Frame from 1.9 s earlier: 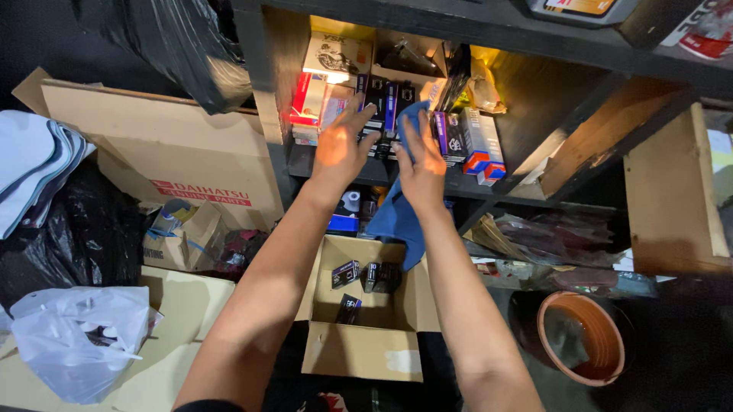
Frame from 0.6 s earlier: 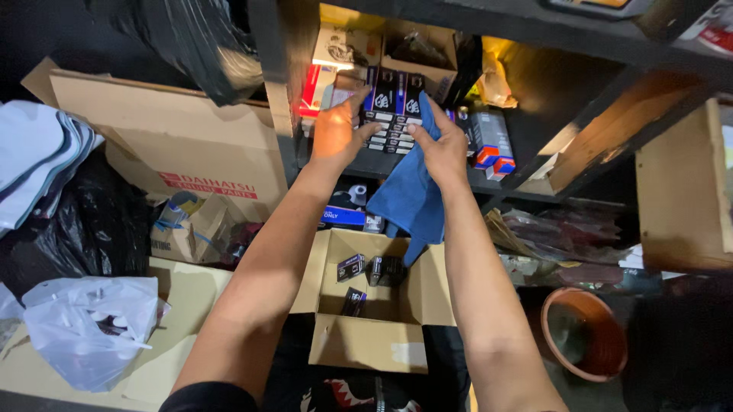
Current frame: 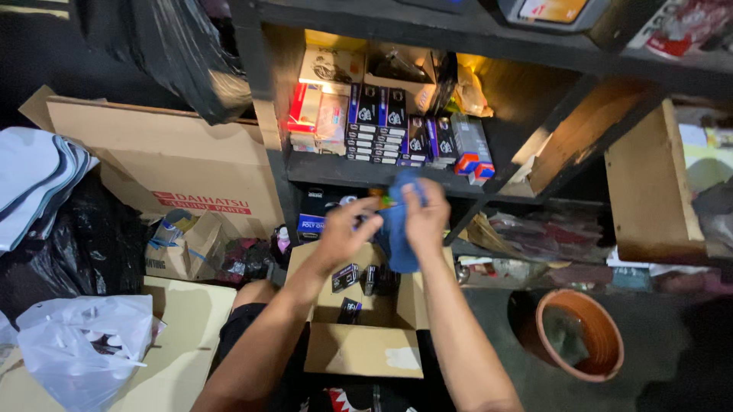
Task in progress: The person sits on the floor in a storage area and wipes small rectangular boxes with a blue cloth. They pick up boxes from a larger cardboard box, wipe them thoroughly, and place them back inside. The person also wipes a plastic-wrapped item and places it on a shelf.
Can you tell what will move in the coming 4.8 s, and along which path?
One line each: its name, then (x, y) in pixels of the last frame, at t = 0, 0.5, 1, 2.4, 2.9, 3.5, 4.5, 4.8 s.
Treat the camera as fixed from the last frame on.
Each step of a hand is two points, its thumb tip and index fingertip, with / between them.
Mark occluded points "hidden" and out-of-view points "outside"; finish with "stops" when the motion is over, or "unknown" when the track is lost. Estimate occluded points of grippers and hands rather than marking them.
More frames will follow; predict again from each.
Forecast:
blue cloth: (400, 223) (370, 244) (389, 299) (402, 265) (408, 274) (405, 275) (397, 278) (397, 275)
left hand: (371, 211)/(370, 197) (375, 215)/(378, 213) (437, 254)/(444, 239) (370, 304)/(361, 270) (371, 300)/(354, 273) (361, 291)/(343, 276) (373, 277)/(367, 273) (371, 273)/(367, 270)
right hand: (404, 187)/(404, 183) (403, 206)/(396, 204) (399, 243)/(387, 226) (377, 250)/(385, 223) (376, 263)/(383, 234) (376, 267)/(383, 236) (371, 284)/(379, 250) (370, 282)/(378, 247)

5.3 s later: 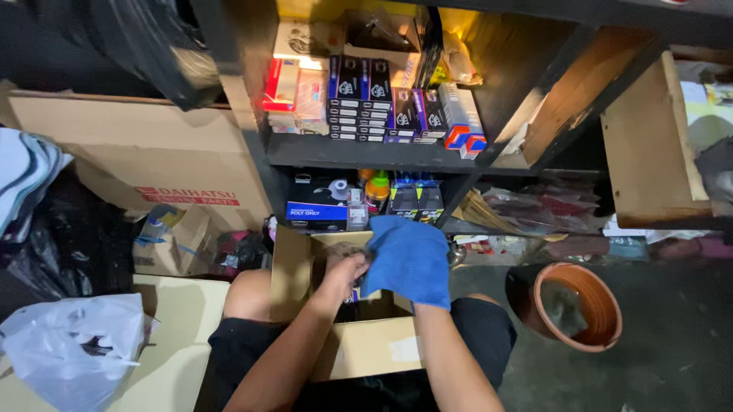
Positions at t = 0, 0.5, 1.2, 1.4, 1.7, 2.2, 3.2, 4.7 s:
blue cloth: (408, 261) (409, 251) (343, 238) (340, 243) (401, 248) (393, 238) (384, 212) (376, 236)
small item in clear plastic wrap: (347, 254) (403, 257) hidden hidden hidden hidden hidden hidden
left hand: (363, 258)/(362, 245) (369, 263)/(385, 232) (358, 213)/(372, 185) (372, 215)/(378, 193) (391, 249)/(392, 208) (368, 211)/(370, 189) (358, 198)/(388, 194) (331, 206)/(371, 191)
right hand: (367, 270)/(376, 231) (407, 225)/(393, 213) (380, 213)/(375, 193) (394, 210)/(382, 195) (405, 218)/(386, 199) (381, 204)/(392, 184) (372, 217)/(369, 199) (360, 197)/(366, 198)

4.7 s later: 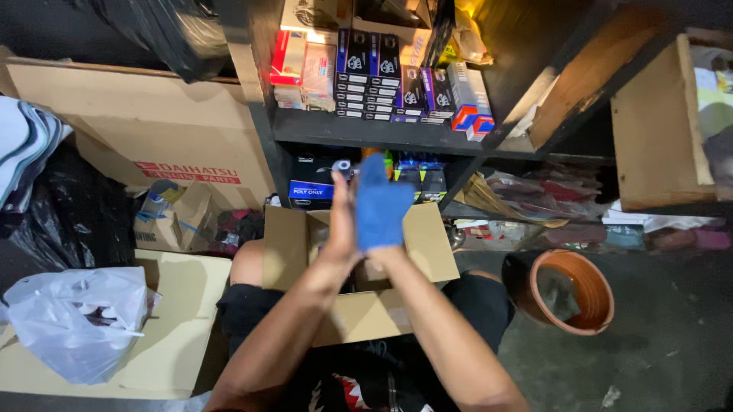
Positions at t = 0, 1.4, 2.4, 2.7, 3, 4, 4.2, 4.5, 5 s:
blue cloth: (380, 206) (394, 204) (395, 216) (383, 228) (374, 235) (391, 227) (386, 228) (390, 225) (382, 229)
small item in clear plastic wrap: hidden (368, 210) hidden hidden hidden (357, 221) (359, 217) (367, 214) (362, 196)
left hand: (336, 176)/(375, 163) (360, 175)/(365, 150) (361, 185)/(371, 156) (362, 182)/(373, 154) (352, 178)/(370, 158) (365, 201)/(376, 209) (366, 190)/(374, 204) (372, 193)/(378, 204) (356, 185)/(369, 194)
right hand: (366, 167)/(371, 169) (390, 174)/(377, 172) (364, 196)/(368, 173) (362, 210)/(377, 173) (356, 207)/(372, 174) (380, 202)/(383, 192) (387, 197)/(383, 192) (389, 193)/(383, 197) (384, 197)/(379, 194)

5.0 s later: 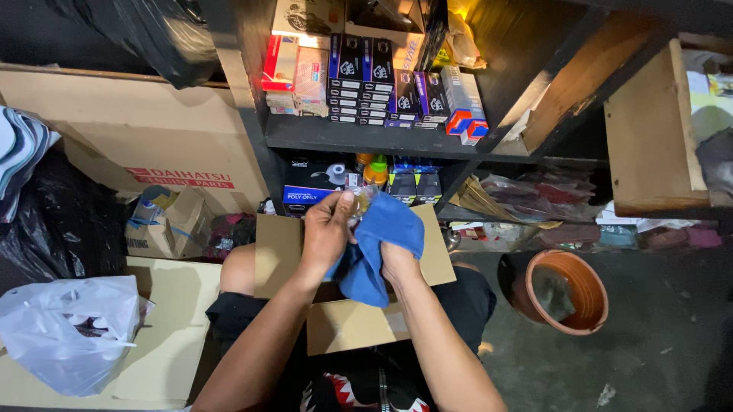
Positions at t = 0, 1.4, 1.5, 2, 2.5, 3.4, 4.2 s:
blue cloth: (379, 240) (389, 233) (385, 237) (376, 252) (411, 211) (398, 219) (401, 210)
left hand: (353, 197)/(365, 205) (367, 195)/(368, 197) (362, 189)/(365, 192) (340, 177)/(348, 180) (377, 191)/(374, 185) (370, 187)/(368, 188) (373, 173)/(376, 177)
right hand: (380, 208)/(375, 205) (378, 208)/(377, 211) (375, 211)/(372, 215) (373, 221)/(371, 215) (390, 189)/(390, 188) (387, 200)/(384, 194) (387, 188)/(382, 187)

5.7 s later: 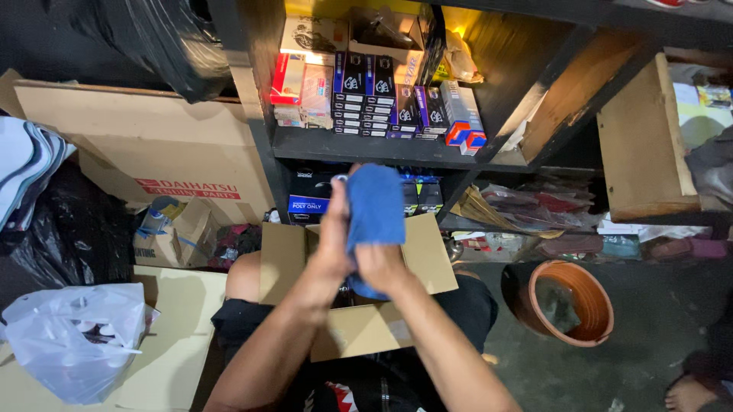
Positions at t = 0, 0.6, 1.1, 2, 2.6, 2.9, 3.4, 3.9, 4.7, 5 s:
blue cloth: (374, 212) (377, 227) (386, 239) (392, 221) (379, 226) (367, 228) (383, 236) (359, 241) (367, 243) (365, 245)
small item in clear plastic wrap: hidden (355, 196) (369, 201) (337, 192) (372, 207) (377, 208) (365, 171) hidden hidden hidden
left hand: (336, 184)/(367, 171) (335, 188)/(362, 171) (361, 205)/(364, 209) (338, 213)/(342, 225) (368, 223)/(363, 234) (369, 225)/(364, 236) (350, 181)/(348, 191) (385, 3)/outside (389, 4)/outside (391, 10)/outside
right hand: (360, 224)/(360, 186) (363, 222)/(373, 195) (384, 217)/(388, 202) (433, 215)/(384, 196) (382, 219)/(373, 205) (371, 216)/(372, 206) (401, 200)/(396, 198) (378, 208)/(371, 208) (376, 221)/(369, 224) (377, 221)/(366, 225)

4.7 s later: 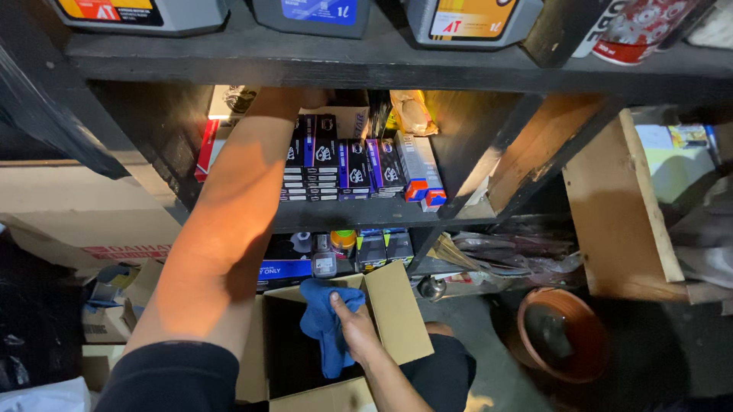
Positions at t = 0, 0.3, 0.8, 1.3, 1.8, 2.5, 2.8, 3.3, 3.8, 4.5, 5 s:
blue cloth: (328, 320) (325, 322) (335, 315) (356, 341) (344, 365) (339, 355) (348, 350) (382, 360) (325, 359) (321, 341) (319, 367)
small black and purple box: hidden hidden (285, 362) hidden hidden hidden hidden (323, 333) hidden hidden hidden
left hand: (327, 68)/(328, 48) (330, 75)/(328, 56) (312, 270)/(313, 257) (341, 312)/(349, 289) (312, 341)/(315, 322) (340, 335)/(353, 309) (328, 346)/(340, 324) (306, 356)/(320, 314) (293, 332)/(307, 307) (293, 320)/(310, 298) (291, 324)/(315, 307)
right hand: (335, 295)/(330, 296) (337, 294)/(327, 296) (367, 291)/(336, 282) (339, 329)/(339, 290) (303, 353)/(318, 311) (289, 349)/(298, 335) (301, 342)/(308, 341) (347, 329)/(349, 330) (297, 320)/(297, 307) (293, 313)/(297, 298) (289, 321)/(294, 310)

